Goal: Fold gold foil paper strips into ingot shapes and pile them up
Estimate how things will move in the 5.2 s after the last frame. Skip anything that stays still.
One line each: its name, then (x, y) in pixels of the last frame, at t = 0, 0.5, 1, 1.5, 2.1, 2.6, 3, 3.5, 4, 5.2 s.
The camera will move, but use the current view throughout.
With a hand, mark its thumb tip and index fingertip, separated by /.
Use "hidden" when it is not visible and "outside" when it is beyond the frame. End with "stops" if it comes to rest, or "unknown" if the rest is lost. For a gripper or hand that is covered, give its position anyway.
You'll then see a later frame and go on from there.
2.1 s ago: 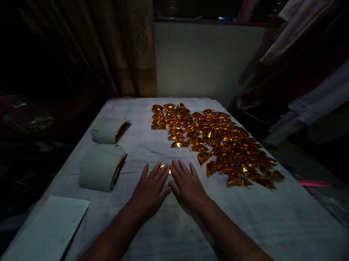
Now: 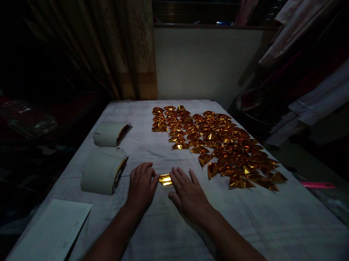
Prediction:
gold foil paper ingot: (165, 179) (165, 178) (164, 178) (166, 178) (169, 175) (163, 163) (164, 161) (164, 159) (164, 161) (165, 163)
left hand: (155, 175)/(154, 178) (163, 181)/(159, 168) (157, 179)/(155, 177) (157, 178)/(154, 177) (160, 174)/(157, 177) (156, 159)/(155, 161) (160, 163)/(157, 160) (156, 161)/(155, 160) (156, 161)/(155, 163) (158, 162)/(158, 166)
right hand: (168, 193)/(168, 175) (170, 192)/(170, 173) (170, 193)/(170, 173) (175, 186)/(174, 174) (179, 175)/(178, 174) (170, 163)/(169, 164) (170, 162)/(169, 158) (170, 162)/(166, 158) (172, 160)/(169, 160) (173, 160)/(169, 162)

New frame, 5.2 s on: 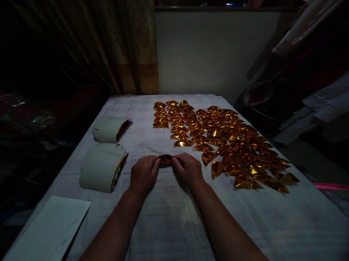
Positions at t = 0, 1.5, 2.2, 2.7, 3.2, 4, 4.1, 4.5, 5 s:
gold foil paper ingot: (166, 160) (184, 152) stops
gold foil sheet with grey backing: (102, 168) (102, 168) (102, 168) (107, 156) (104, 157) (125, 170) (140, 161) (147, 171) (150, 168)
left hand: (158, 160)/(158, 163) (157, 160)/(157, 164) (157, 161)/(157, 164) (119, 167)/(106, 155) (117, 170)/(114, 159) (147, 162)/(149, 150) (155, 163)/(159, 154) (146, 161)/(147, 153) (145, 160)/(146, 150)
right hand: (174, 158)/(171, 160) (194, 148)/(190, 148) (182, 158)/(178, 154) (180, 163)/(175, 162) (180, 162)/(175, 162) (179, 162)/(175, 161) (179, 162)/(174, 161) (178, 162)/(173, 160) (160, 182)/(151, 174)

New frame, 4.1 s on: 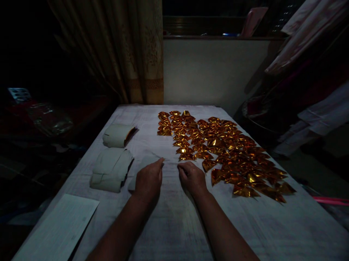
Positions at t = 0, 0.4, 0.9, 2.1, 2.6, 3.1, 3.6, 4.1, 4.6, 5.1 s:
gold foil sheet with grey backing: (146, 165) (151, 175) (154, 173) (158, 179) (158, 179) (159, 179) (161, 178) (165, 180) (166, 179) (166, 177)
left hand: (159, 168)/(163, 159) (150, 166)/(152, 158) (149, 165)/(151, 155) (153, 172)/(153, 166) (154, 172)/(154, 168) (156, 171)/(154, 172) (162, 174)/(161, 174) (162, 173)/(164, 176) (161, 174)/(162, 177) (156, 170)/(157, 173)
right hand: (181, 168)/(177, 167) (180, 168)/(175, 166) (163, 186)/(155, 178) (170, 180)/(169, 182) (171, 180)/(170, 182) (173, 178)/(172, 180) (172, 176)/(171, 177) (172, 170)/(170, 168) (175, 168)/(173, 172) (177, 168)/(174, 169)

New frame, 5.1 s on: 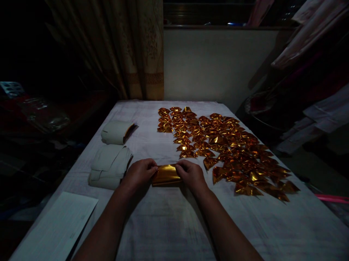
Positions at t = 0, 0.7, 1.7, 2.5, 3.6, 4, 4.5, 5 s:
left hand: (156, 168)/(156, 171) (163, 170)/(163, 169) (162, 171)/(163, 169) (164, 172)/(163, 171) (156, 181)/(161, 169) (154, 182)/(160, 168) (154, 182)/(160, 169) (159, 179)/(161, 167)
right hand: (177, 166)/(174, 167) (181, 166)/(178, 165) (179, 181)/(177, 180) (175, 170)/(174, 171) (174, 169)/(175, 170) (176, 170)/(173, 167) (159, 205)/(159, 180) (174, 202)/(173, 180)

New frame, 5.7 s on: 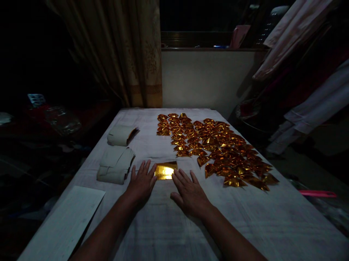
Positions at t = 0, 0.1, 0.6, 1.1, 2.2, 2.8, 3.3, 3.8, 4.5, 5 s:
left hand: (153, 177)/(155, 165) (153, 176)/(155, 164) (165, 182)/(166, 169) unknown
right hand: (170, 194)/(171, 175) (170, 194)/(171, 175) (174, 193)/(175, 176) (167, 195)/(168, 179) (173, 192)/(174, 178) (171, 190)/(168, 178) (175, 185)/(172, 180) (177, 175)/(176, 175) (178, 170)/(180, 175) (178, 170)/(180, 175)

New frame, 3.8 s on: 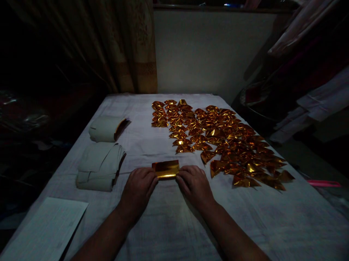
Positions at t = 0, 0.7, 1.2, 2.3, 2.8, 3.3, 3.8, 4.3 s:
left hand: (157, 178)/(157, 179) (155, 171)/(152, 177) (154, 173)/(152, 178) (168, 186)/(172, 174) (154, 185)/(159, 174) (150, 185)/(157, 173) (154, 185)/(158, 173) (165, 189)/(166, 175)
right hand: (178, 176)/(176, 176) (178, 169)/(181, 175) (179, 170)/(181, 175) (178, 172)/(175, 172) (177, 172)/(174, 172) (161, 188)/(159, 171) (172, 189)/(173, 170) (172, 189)/(173, 170)

